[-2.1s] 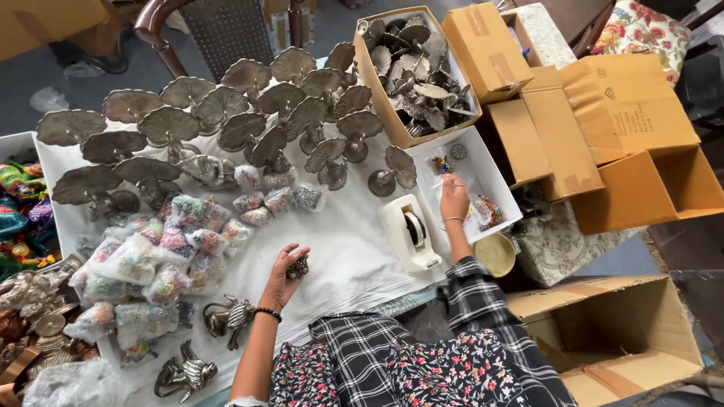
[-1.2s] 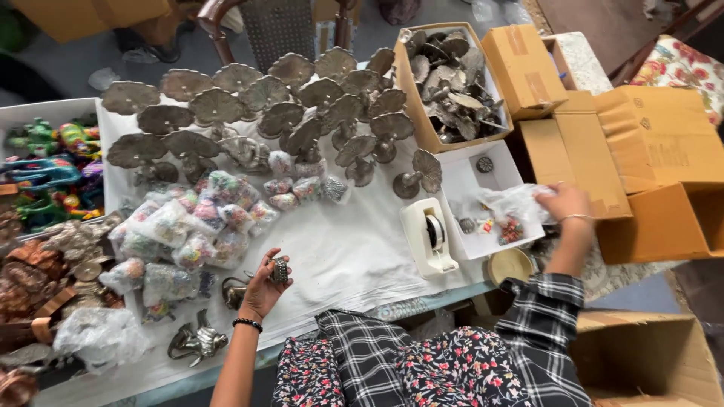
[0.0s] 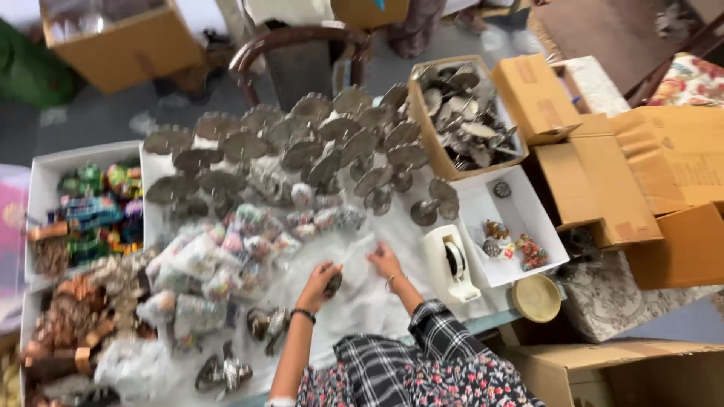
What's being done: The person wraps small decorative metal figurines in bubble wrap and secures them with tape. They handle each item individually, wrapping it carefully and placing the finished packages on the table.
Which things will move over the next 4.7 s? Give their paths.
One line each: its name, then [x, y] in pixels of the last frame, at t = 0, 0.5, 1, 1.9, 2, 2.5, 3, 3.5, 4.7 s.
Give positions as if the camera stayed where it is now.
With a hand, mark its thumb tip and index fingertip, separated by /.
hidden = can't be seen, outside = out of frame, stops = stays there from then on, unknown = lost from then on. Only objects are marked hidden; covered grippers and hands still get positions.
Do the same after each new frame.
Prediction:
small dark metal figurine: [333, 283] [330, 280] [338, 281] [346, 267] stops
clear bubble wrap sheet: [353, 258] [339, 265] [339, 265] [339, 265] [339, 265] [339, 265] [332, 265] [325, 266] [338, 269]
left hand: [337, 267]/[334, 262] [330, 264]/[332, 264] [330, 270]/[325, 266] [338, 290]/[325, 267] [339, 290]/[325, 267] [343, 268]/[331, 257] [345, 268]/[333, 267] [336, 283]/[328, 268] [340, 288]/[326, 264]
right hand: [368, 254]/[377, 243] [380, 271]/[371, 257] [345, 274]/[344, 268] [349, 261]/[353, 258] [350, 261]/[353, 259] [371, 255]/[384, 238] [351, 270]/[353, 257] [345, 279]/[339, 257] [348, 282]/[341, 266]

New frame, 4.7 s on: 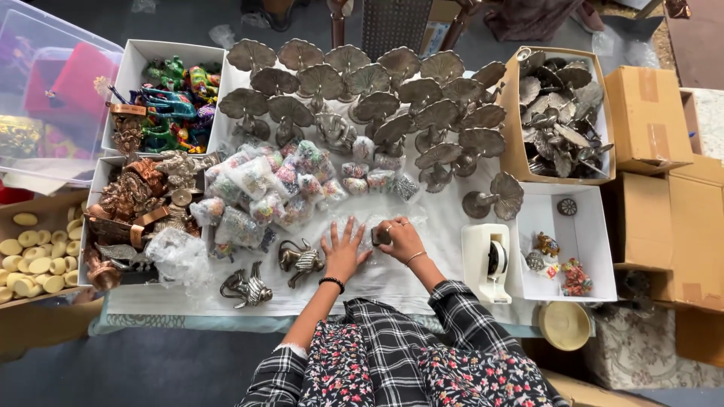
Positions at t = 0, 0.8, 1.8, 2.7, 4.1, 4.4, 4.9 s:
small dark metal figurine: [381, 235] [379, 236] [374, 235] [378, 237] [375, 255] stops
left hand: [371, 252]/[364, 225] [379, 235]/[371, 223] [369, 235]/[367, 231] [375, 254]/[378, 228] [369, 267]/[373, 243] stops
right hand: [381, 248]/[379, 231] [403, 241]/[406, 224] [381, 244]/[377, 227] [381, 241]/[384, 226] [385, 222]/[387, 218] [381, 243]/[383, 236] [382, 234]/[385, 227]

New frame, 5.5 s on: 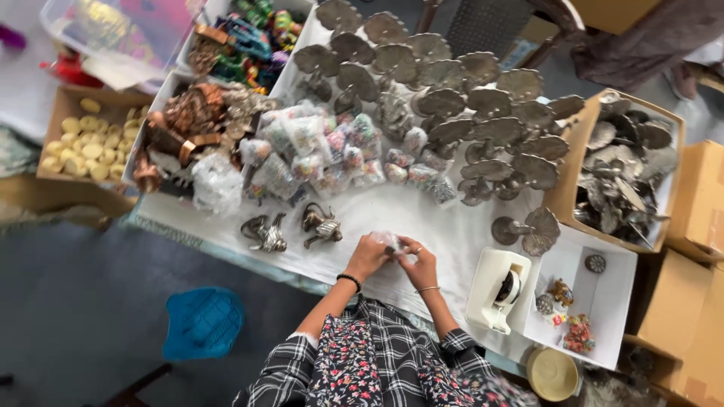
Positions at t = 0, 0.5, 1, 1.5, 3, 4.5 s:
small dark metal figurine: [391, 245] [393, 243] [393, 248] [400, 255] [415, 233] [408, 228]
clear bubble wrap sheet: [389, 241] [392, 240] [392, 247] [399, 256] [420, 238] [415, 231]
left hand: [391, 258]/[390, 250] [391, 251]/[384, 218] [372, 243]/[374, 244] [396, 256]/[411, 243] [402, 233]/[411, 230] [395, 226]/[405, 224]
right hand: [396, 256]/[403, 255] [402, 260]/[404, 256] [403, 256]/[406, 259] [404, 262]/[404, 260] [432, 259]/[435, 246] [495, 322]/[496, 318]

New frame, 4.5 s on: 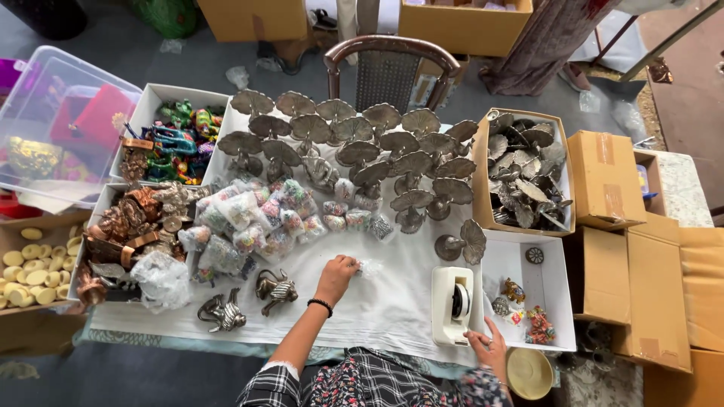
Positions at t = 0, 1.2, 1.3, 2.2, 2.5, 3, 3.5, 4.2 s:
clear bubble wrap sheet: [369, 269] [363, 270] [364, 267] [360, 265] [354, 263] [359, 260] [361, 266] [351, 270]
left hand: [349, 269]/[357, 264] [347, 274]/[356, 264] [346, 274]/[355, 265] [344, 273]/[351, 264] [340, 273]/[348, 264] [343, 266]/[347, 265] [345, 268]/[347, 265] [340, 275]/[342, 272]
right hand: [466, 334]/[468, 330] [455, 344]/[453, 344] [453, 346]/[451, 347] [450, 344]/[450, 345] [454, 346]/[452, 345] [463, 346]/[462, 344] [447, 362]/[449, 360] [351, 272]/[361, 252]

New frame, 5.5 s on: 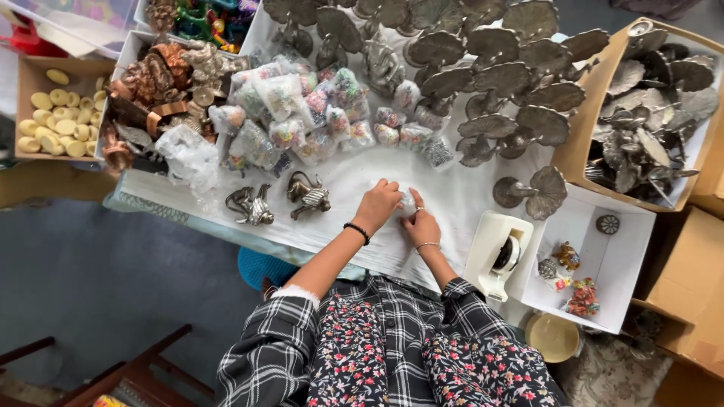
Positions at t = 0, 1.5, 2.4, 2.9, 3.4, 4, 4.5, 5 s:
small dark metal figurine: [403, 202] [397, 189] [413, 234] [413, 237] [421, 224] stops
clear bubble wrap sheet: [404, 202] [407, 190] [419, 229] [418, 234] [419, 221] stops
left hand: [401, 208]/[397, 203] [392, 200]/[398, 181] [405, 243]/[405, 221] [406, 245]/[407, 224] [414, 210]/[416, 199] [425, 210]/[426, 197] [421, 205]/[424, 201] [416, 205]/[420, 206]
right hand: [402, 221]/[414, 187] [419, 242]/[435, 217] [454, 218]/[440, 214] [452, 231]/[453, 213] [439, 226]/[437, 215] [435, 207]/[435, 204] [428, 210]/[430, 203] [432, 213]/[434, 205]

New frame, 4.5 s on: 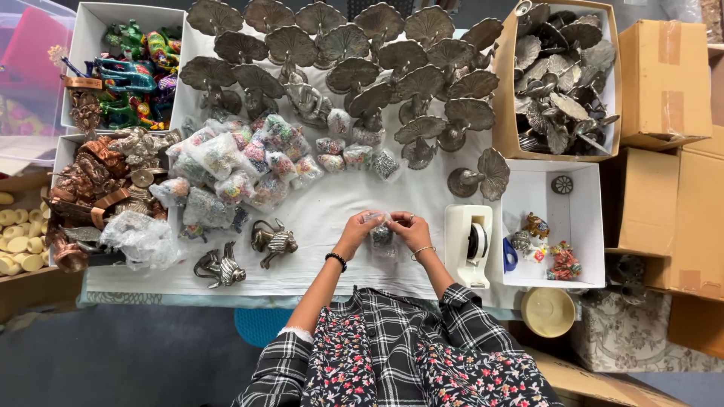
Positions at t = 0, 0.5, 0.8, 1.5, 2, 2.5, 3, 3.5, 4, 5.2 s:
small dark metal figurine: [381, 234] [386, 234] [384, 231] [388, 201] [381, 217] [377, 214] [381, 239] [379, 232] [380, 229] [382, 223]
clear bubble wrap sheet: [381, 234] [386, 234] [384, 231] [388, 201] [381, 215] [377, 212] [380, 235] [379, 230] [380, 226] [382, 222]
left hand: [380, 219]/[383, 214] [376, 220]/[381, 219] [379, 218]/[379, 216] [383, 222]/[381, 216] [375, 245]/[380, 240] [377, 239]/[377, 236] [380, 232]/[380, 226] [392, 247]/[386, 226] [396, 242]/[381, 226] [396, 239]/[387, 223]
right hand: [389, 222]/[390, 214] [394, 223]/[394, 215] [394, 229]/[392, 224] [395, 218]/[397, 215] [392, 242]/[392, 237] [391, 237]/[394, 231] [394, 214]/[391, 212] [388, 221]/[389, 219] [384, 199]/[379, 204] [411, 176]/[393, 184]

